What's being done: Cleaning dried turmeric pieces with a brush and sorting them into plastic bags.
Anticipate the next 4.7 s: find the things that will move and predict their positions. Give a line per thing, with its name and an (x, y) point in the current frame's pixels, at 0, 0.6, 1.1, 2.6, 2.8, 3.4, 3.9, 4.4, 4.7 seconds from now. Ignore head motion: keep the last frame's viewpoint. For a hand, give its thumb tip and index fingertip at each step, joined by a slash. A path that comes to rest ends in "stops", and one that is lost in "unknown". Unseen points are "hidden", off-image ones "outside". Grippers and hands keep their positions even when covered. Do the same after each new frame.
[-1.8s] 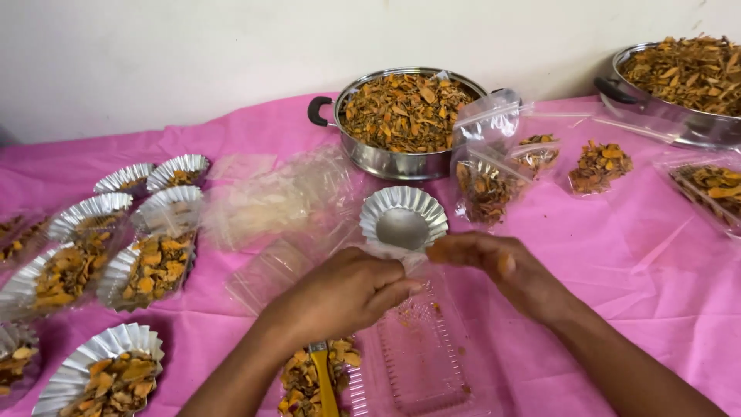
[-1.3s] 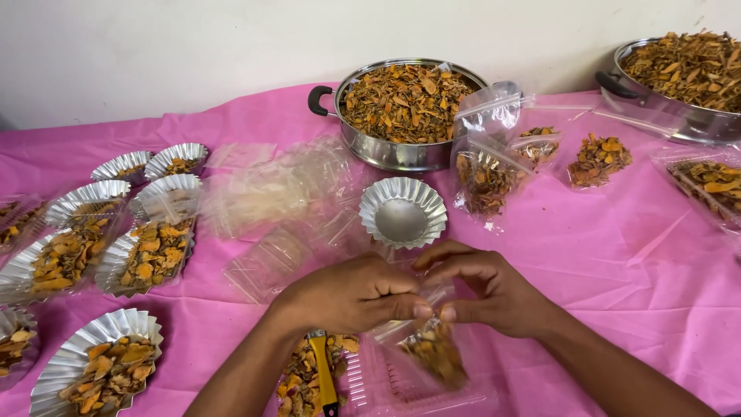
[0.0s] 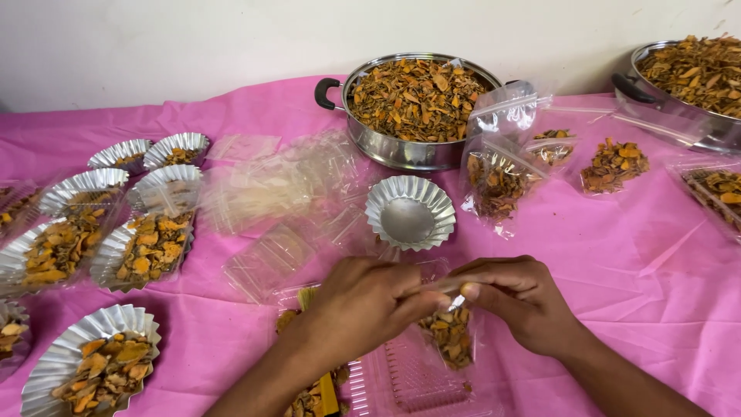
small zip bag of dried turmeric: (448, 324) (369, 200) (554, 187) (572, 196) (578, 192) stops
left hand: (442, 299)/(405, 300) (347, 188)/(353, 198) (519, 144)/(516, 145) (598, 156)/(593, 159) (637, 158)/(611, 137) (250, 305)/(247, 289) (246, 328)/(247, 324) (252, 323)/(249, 317) (250, 322)/(249, 319)
right hand: (462, 288)/(437, 284) (463, 243)/(457, 228) (437, 283)/(458, 297) (449, 291)/(473, 303) (450, 289)/(476, 300) (447, 263)/(453, 266) (456, 252)/(453, 253) (458, 245)/(453, 242) (462, 245)/(455, 245)

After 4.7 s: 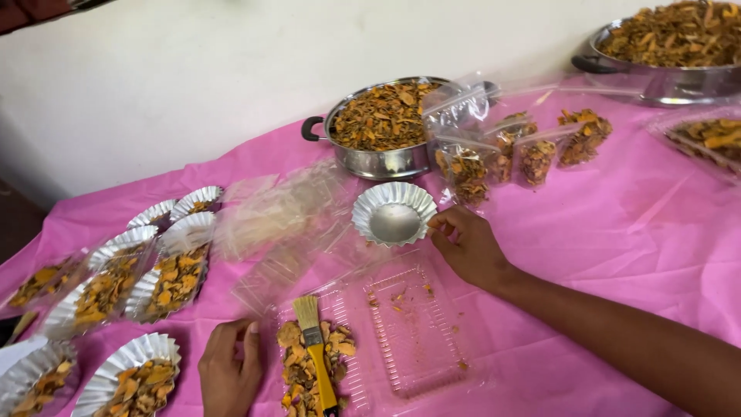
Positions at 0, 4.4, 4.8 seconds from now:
right hand: (434, 230)/(429, 232) (423, 245)/(419, 246) (423, 246)/(417, 246)

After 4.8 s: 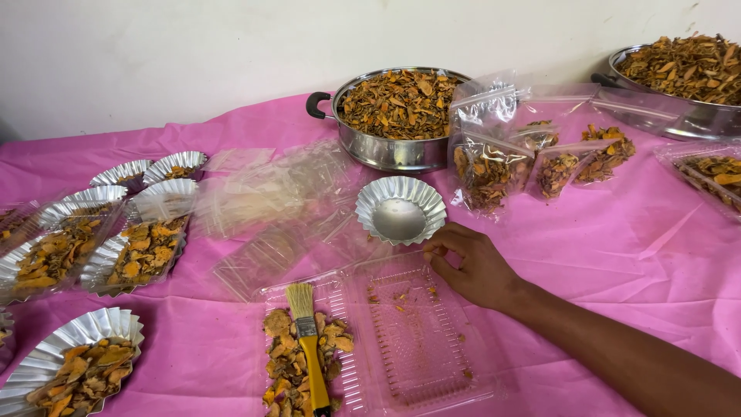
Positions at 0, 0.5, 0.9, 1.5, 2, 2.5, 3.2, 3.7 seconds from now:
yellow-handled brush: (309, 344) (309, 344) (309, 344) (309, 344) (309, 344) (309, 344) (315, 357) (321, 358)
right hand: (431, 255)/(426, 254) (431, 254)/(425, 251) (445, 251)/(430, 245) (443, 254)/(425, 247) (446, 258)/(428, 247) (451, 259)/(430, 250) (447, 259)/(425, 252) (434, 266)/(421, 256)

